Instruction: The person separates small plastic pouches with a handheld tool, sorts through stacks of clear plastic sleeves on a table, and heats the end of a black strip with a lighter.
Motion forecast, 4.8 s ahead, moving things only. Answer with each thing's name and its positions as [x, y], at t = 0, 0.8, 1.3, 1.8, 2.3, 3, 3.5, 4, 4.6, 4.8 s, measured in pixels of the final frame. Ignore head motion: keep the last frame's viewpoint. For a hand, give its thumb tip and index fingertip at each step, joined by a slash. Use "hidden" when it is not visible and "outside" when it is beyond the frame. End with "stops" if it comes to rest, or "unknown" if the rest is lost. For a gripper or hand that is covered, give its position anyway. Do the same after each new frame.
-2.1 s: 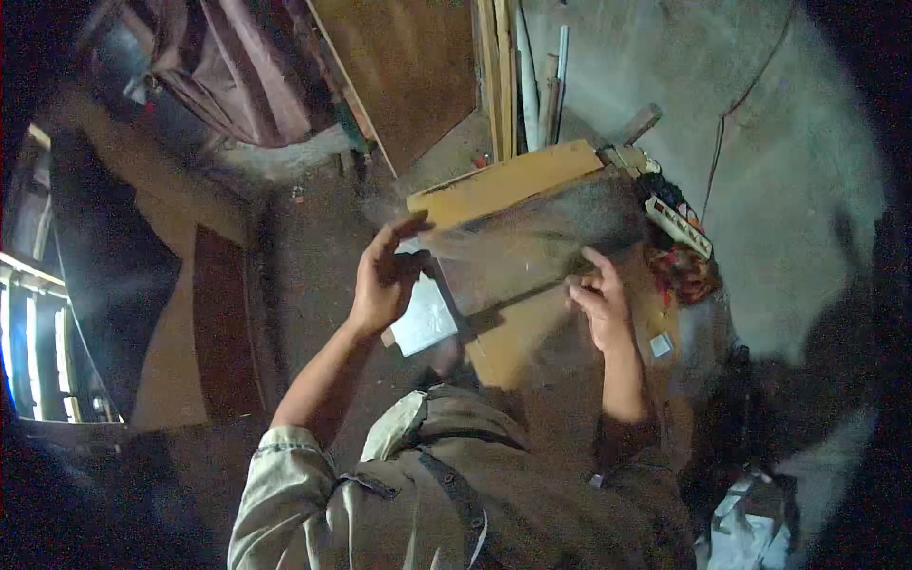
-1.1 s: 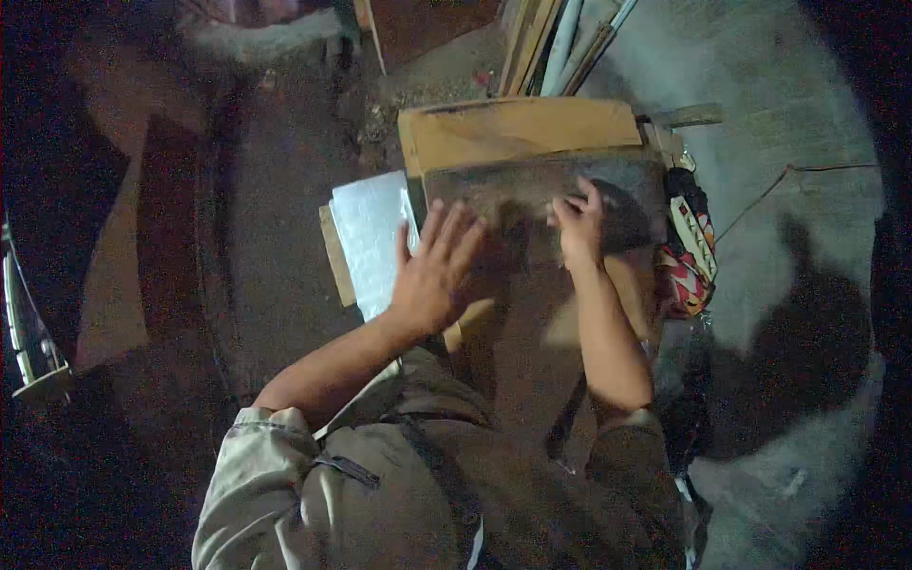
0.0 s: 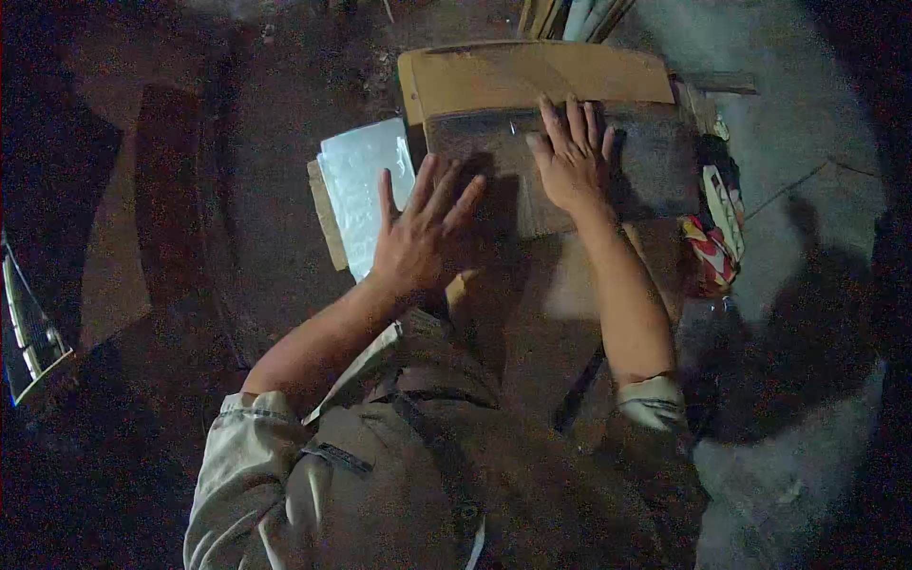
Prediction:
clear plastic sheet: [499, 185] [507, 190] [508, 190] [511, 191] [507, 194] [482, 208] [474, 202] [470, 189] [481, 183] [481, 183]
left hand: [476, 249]/[475, 177] [478, 291]/[483, 221] [474, 296]/[483, 232] [473, 303]/[480, 236] [475, 296]/[481, 228] [394, 239]/[353, 193] [323, 202]/[336, 208] [306, 182]/[318, 182] [484, 273]/[481, 210] [482, 282]/[474, 214]

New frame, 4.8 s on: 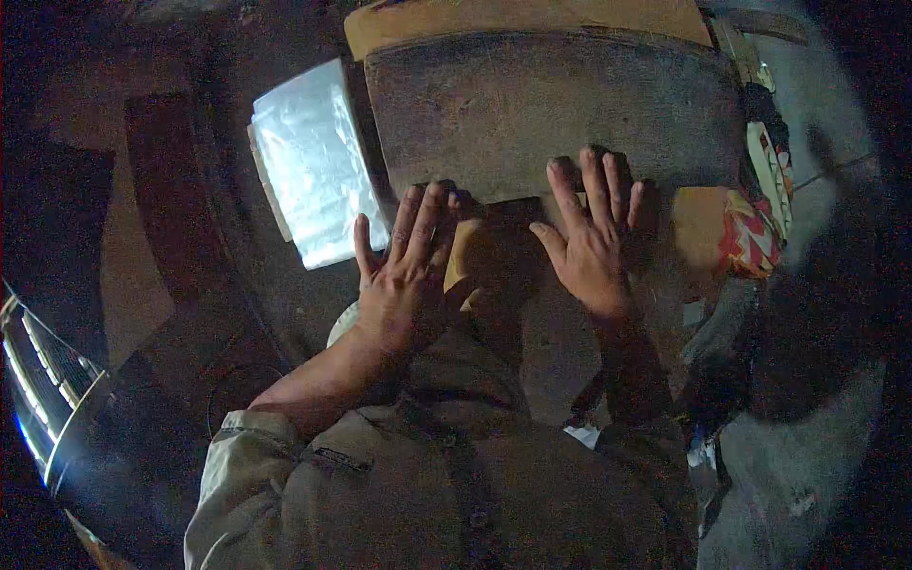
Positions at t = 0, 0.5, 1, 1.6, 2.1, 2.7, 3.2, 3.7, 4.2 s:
left hand: [470, 285]/[451, 203] [476, 300]/[467, 221] [482, 364]/[510, 326] [488, 381]/[509, 355] [530, 384]/[549, 359] [521, 369]/[538, 338] [522, 367]/[540, 342] [531, 382]/[546, 351] [528, 384]/[542, 354]
right hand: [539, 225]/[554, 165] [556, 272]/[595, 227] [630, 361]/[635, 354] [586, 440]/[593, 432] [579, 489]/[585, 490] [554, 495]/[552, 497] [569, 490]/[566, 497] [561, 488]/[562, 493] [573, 482]/[569, 484]

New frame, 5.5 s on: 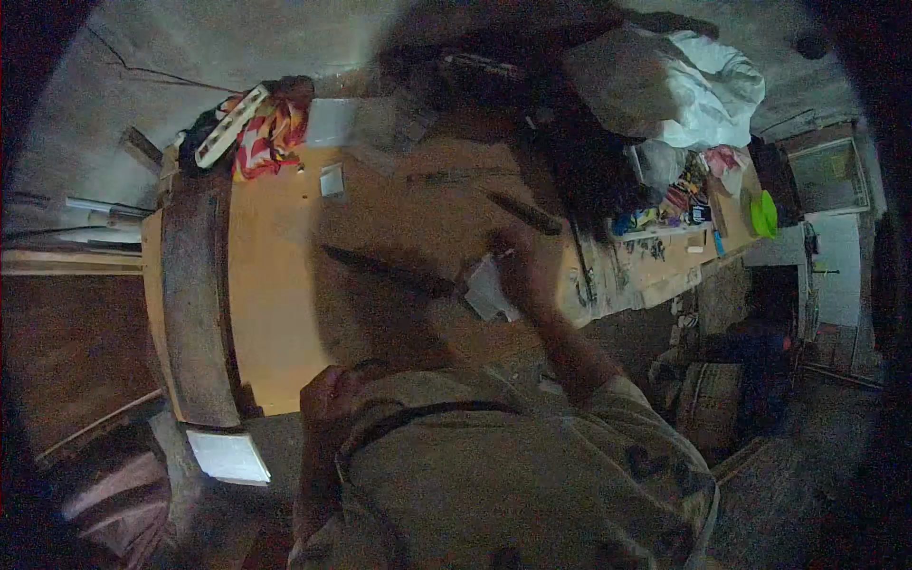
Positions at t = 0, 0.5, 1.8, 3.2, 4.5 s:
curved black strip: hidden [283, 359] [229, 480] [254, 500] [258, 496]
blue lighter: [718, 245] [718, 245] [365, 311] [303, 412] [305, 421]
left hand: [356, 379]/[352, 377] [282, 385]/[295, 378] [245, 508]/[253, 484] [270, 522]/[268, 507] [275, 518]/[273, 504]
right hand: [500, 252]/[497, 240] [607, 215]/[618, 212] [289, 381]/[273, 380] [237, 476]/[244, 478] [243, 470]/[251, 474]

